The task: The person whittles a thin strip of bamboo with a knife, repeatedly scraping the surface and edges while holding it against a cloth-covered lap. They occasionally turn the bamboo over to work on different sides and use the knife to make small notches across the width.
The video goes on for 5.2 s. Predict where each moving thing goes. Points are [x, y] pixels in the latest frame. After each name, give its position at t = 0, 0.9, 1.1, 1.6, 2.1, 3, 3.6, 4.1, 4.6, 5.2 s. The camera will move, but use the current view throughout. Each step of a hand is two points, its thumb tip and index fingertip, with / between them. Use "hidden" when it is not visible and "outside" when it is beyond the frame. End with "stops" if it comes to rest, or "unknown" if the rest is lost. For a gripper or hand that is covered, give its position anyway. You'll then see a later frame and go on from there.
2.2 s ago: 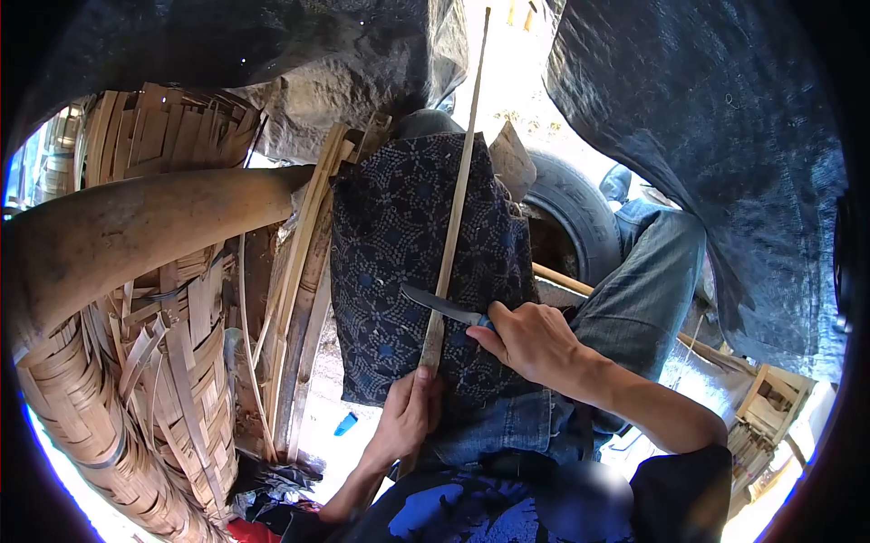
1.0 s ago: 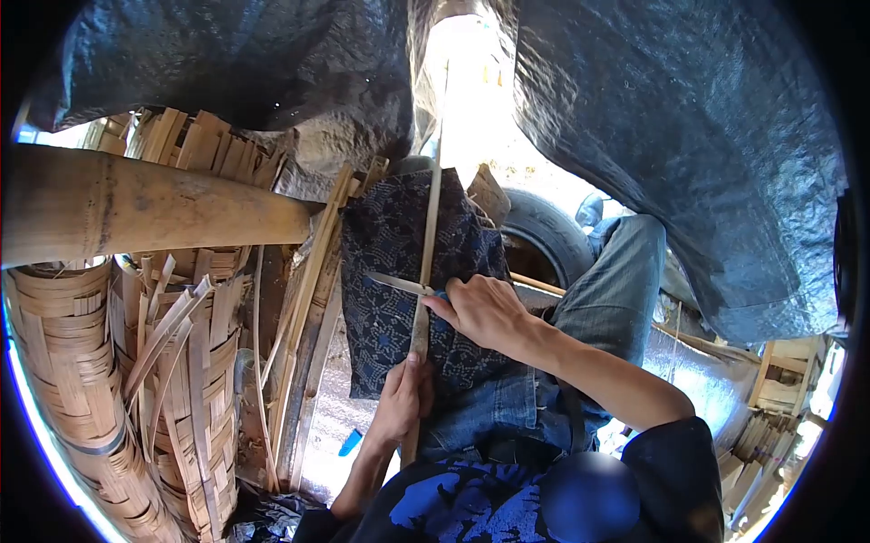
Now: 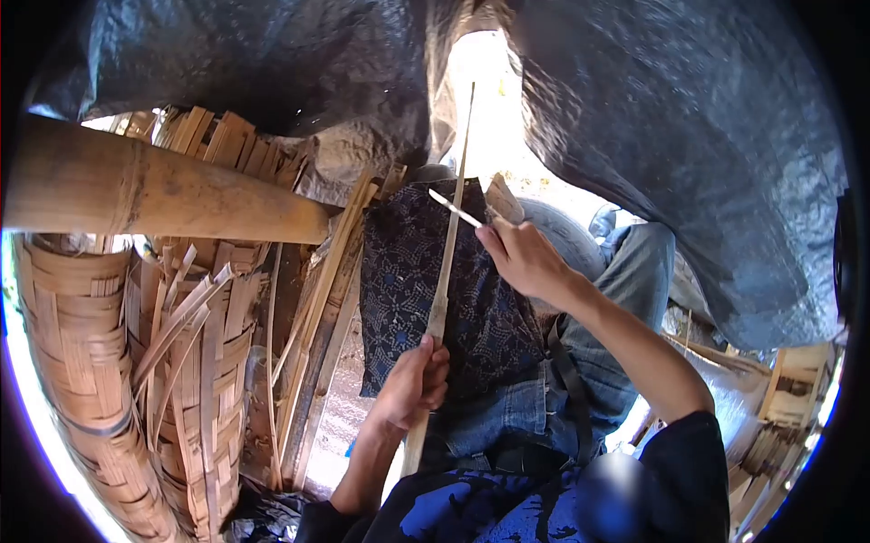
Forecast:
thin tapered bamboo strip: [447, 261] [460, 270] [448, 261] [446, 259] [458, 284] [446, 298] [437, 325] [415, 388] [403, 395] [399, 394]
blue-handled knife: [474, 223] [472, 230] [472, 241] [459, 274] [467, 225] [461, 239] [468, 257] [477, 190] [501, 159] [510, 133]
left hand: [428, 333]/[434, 362] [437, 341]/[444, 370] [427, 332]/[437, 362] [427, 328]/[434, 361] [435, 354]/[436, 385] [422, 377]/[424, 406] [409, 398]/[413, 430] [394, 460]/[402, 479] [375, 452]/[379, 474] [366, 456]/[369, 476]
right hand: [483, 229]/[501, 248] [466, 237]/[490, 256] [478, 248]/[499, 274] [462, 282]/[494, 296] [465, 232]/[491, 248] [459, 247]/[485, 258] [475, 263]/[500, 280] [480, 197]/[498, 220] [478, 164]/[469, 184] [483, 137]/[477, 155]

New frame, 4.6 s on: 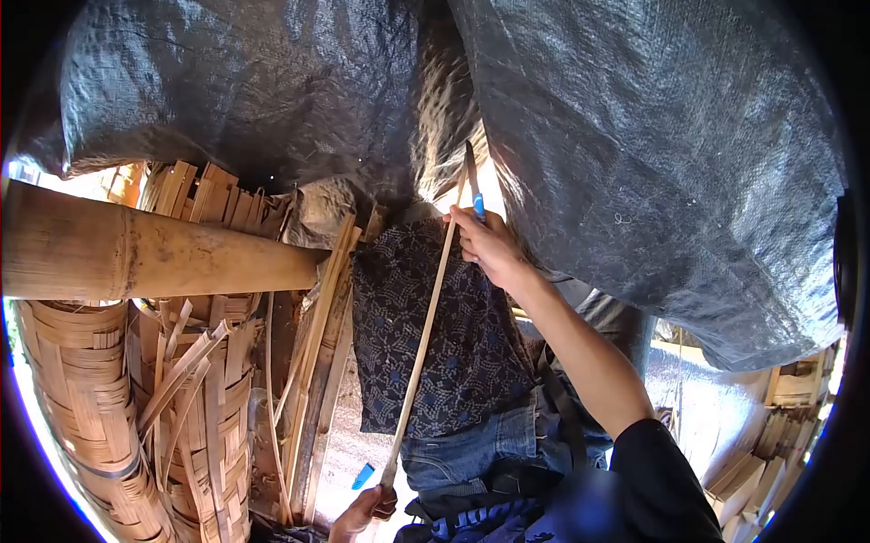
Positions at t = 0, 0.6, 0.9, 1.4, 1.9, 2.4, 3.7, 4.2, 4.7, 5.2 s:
thin tapered bamboo strip: [400, 432] [395, 431] [385, 416] [396, 402] [428, 362] [450, 311] [441, 306] [439, 315] [449, 310] [438, 320]
blue-handled knife: [477, 198] [484, 170] [446, 228] [435, 285] [455, 271] [479, 345] [469, 343] [454, 264] [465, 328] [464, 355]
left hand: [378, 485]/[384, 504] [371, 489]/[375, 507] [367, 479]/[373, 500] [373, 468]/[381, 492] [402, 430]/[412, 460] [423, 385]/[427, 415] [419, 380]/[420, 407] [418, 382]/[420, 410] [425, 388]/[445, 407] [425, 393]/[441, 405]
right hand: [455, 206]/[447, 226] [458, 177]/[454, 195] [423, 250]/[432, 259] [410, 319]/[421, 331] [438, 291]/[448, 307] [484, 353]/[502, 352] [470, 352]/[499, 354] [456, 272]/[478, 288] [473, 335]/[494, 342] [468, 365]/[495, 366]

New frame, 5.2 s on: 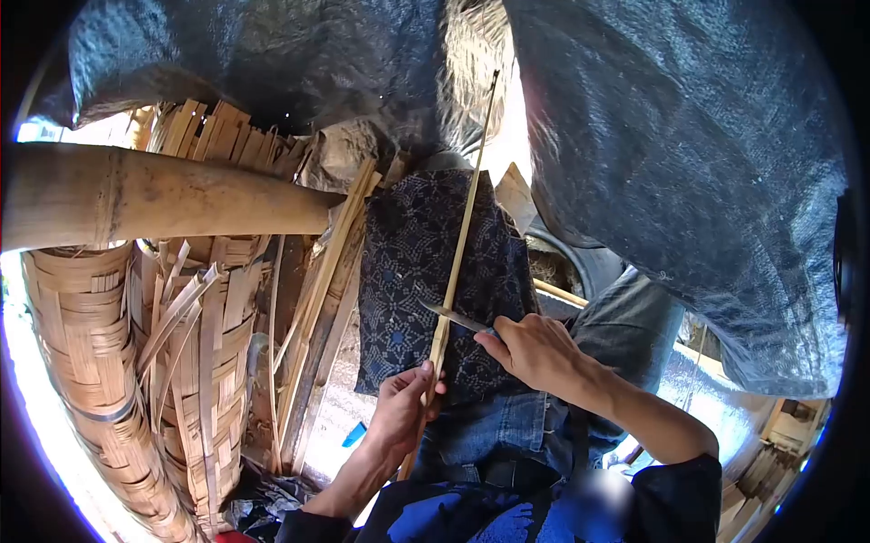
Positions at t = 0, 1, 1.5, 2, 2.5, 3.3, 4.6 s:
thin tapered bamboo strip: [453, 282] [458, 259] [441, 258] [442, 245] [451, 259] [460, 265] [484, 277]
blue-handled knife: [476, 326] [484, 283] [468, 294] [483, 302] [473, 287] [504, 275] [482, 274]
left hand: [428, 363]/[443, 378] [419, 335]/[435, 376] [411, 321]/[412, 357] [410, 320]/[406, 355] [423, 334]/[413, 367] [424, 340]/[436, 374] [461, 347]/[466, 365]
right hand: [478, 339]/[509, 343] [492, 289]/[505, 302] [468, 301]/[494, 302] [484, 308]/[502, 321] [477, 298]/[494, 301] [495, 278]/[514, 297] [487, 283]/[519, 294]

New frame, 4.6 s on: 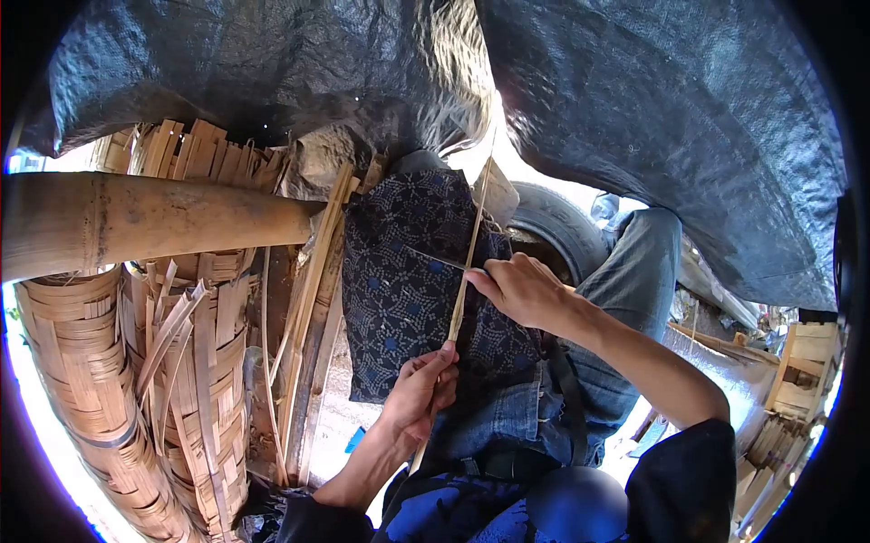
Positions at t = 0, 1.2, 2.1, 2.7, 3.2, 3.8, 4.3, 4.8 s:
thin tapered bamboo strip: [466, 271] [432, 254] [432, 273] [430, 272] [430, 297] [433, 300] [439, 274] [433, 270]
blue-handled knife: [465, 269] [467, 275] [459, 281] [455, 282] [457, 245] [489, 165] [465, 305] [456, 301]
left hand: [449, 343]/[456, 361] [405, 314]/[426, 356] [411, 336]/[397, 364] [411, 341]/[397, 369] [404, 368]/[393, 398] [401, 390]/[401, 425] [409, 335]/[410, 368] [410, 335]/[411, 371]
right hand: [470, 278]/[504, 285] [476, 277]/[492, 291] [460, 288]/[487, 301] [455, 290]/[489, 304] [462, 255]/[492, 276] [493, 169]/[503, 201] [469, 314]/[492, 324] [455, 308]/[484, 315]

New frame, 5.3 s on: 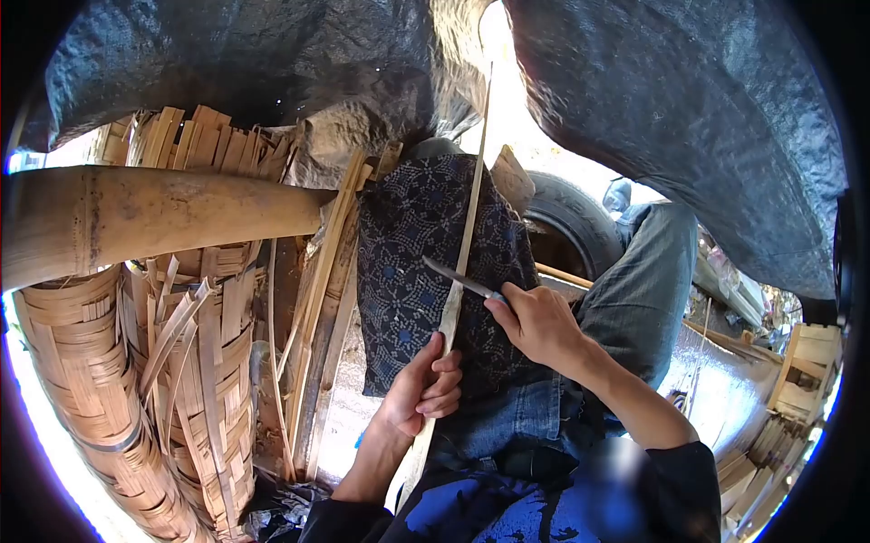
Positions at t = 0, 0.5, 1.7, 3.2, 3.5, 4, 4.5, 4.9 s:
blue-handled knife: [485, 292] [476, 276] [479, 240] [497, 201] [491, 305] [488, 237] [488, 307] [491, 303]
left hand: [430, 332]/[434, 370] [431, 329]/[440, 370] [434, 333]/[439, 374] [426, 332]/[436, 376] [431, 329]/[441, 377] [430, 331]/[438, 377] [436, 334]/[453, 362] [438, 340]/[457, 351]
right hand: [487, 299]/[511, 311] [478, 283]/[506, 296] [482, 245]/[506, 265] [500, 209]/[518, 238] [496, 309]/[518, 322] [490, 244]/[513, 263] [492, 319]/[522, 325] [496, 315]/[524, 321]

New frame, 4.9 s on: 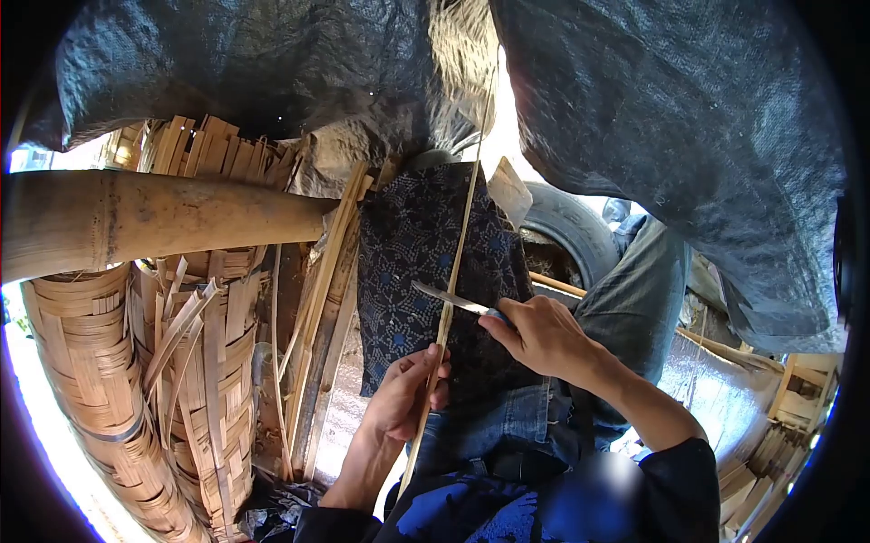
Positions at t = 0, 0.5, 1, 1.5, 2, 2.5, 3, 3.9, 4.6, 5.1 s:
thin tapered bamboo strip: [455, 271] [459, 273] [471, 273] [476, 273] [472, 267] [468, 271] [479, 273] [452, 281] [462, 283] [457, 269]
blue-handled knife: [480, 310] [477, 307] [493, 308] [493, 285] [496, 297] [507, 213] [551, 207] [478, 317] [485, 255] [484, 312]
left hand: [429, 344]/[446, 355] [445, 346]/[454, 355] [452, 348]/[461, 355] [457, 350]/[464, 353] [448, 348]/[460, 350] [446, 350]/[458, 354] [455, 353]/[465, 356] [445, 345]/[457, 362] [448, 347]/[460, 365] [429, 339]/[453, 372]
right hand: [483, 321]/[512, 328] [482, 316]/[516, 334] [498, 316]/[535, 341] [494, 292]/[525, 310] [496, 303]/[522, 319] [511, 221]/[526, 243] [550, 218]/[573, 238] [482, 329]/[514, 334] [489, 268]/[518, 280] [485, 322]/[509, 324]

